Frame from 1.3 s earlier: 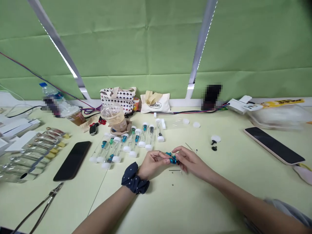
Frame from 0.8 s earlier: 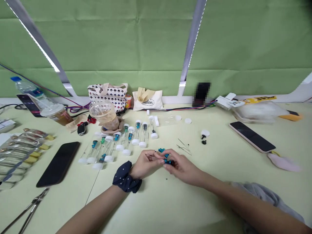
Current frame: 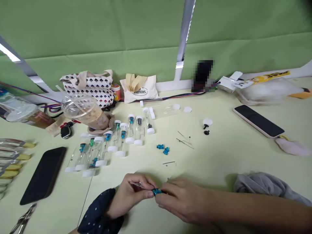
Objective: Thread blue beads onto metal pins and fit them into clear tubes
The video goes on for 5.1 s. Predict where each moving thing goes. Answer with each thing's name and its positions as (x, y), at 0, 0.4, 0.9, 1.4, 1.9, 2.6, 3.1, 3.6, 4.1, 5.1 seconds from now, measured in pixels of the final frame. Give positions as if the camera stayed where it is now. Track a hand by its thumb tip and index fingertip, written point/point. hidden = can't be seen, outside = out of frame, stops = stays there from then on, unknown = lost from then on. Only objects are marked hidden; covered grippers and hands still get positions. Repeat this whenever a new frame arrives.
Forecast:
blue bead piece with metal pin: (156, 192) (156, 182) (158, 181) (162, 182) (161, 186) (161, 188) (157, 191) (164, 196) (167, 184) hidden
left hand: (154, 195)/(150, 194) (151, 183)/(148, 184) (154, 184)/(148, 184) (157, 184)/(153, 187) (157, 187)/(153, 190) (158, 190)/(153, 194) (156, 191)/(151, 195) (159, 201)/(156, 189) (163, 117)/(162, 108) (158, 155)/(158, 143)
right hand: (165, 205)/(159, 201) (166, 200)/(159, 195) (161, 188)/(155, 177) (163, 198)/(158, 174) (163, 200)/(158, 175) (162, 200)/(156, 175) (161, 196)/(154, 178) (161, 209)/(148, 175) (163, 196)/(153, 168) (202, 132)/(187, 146)

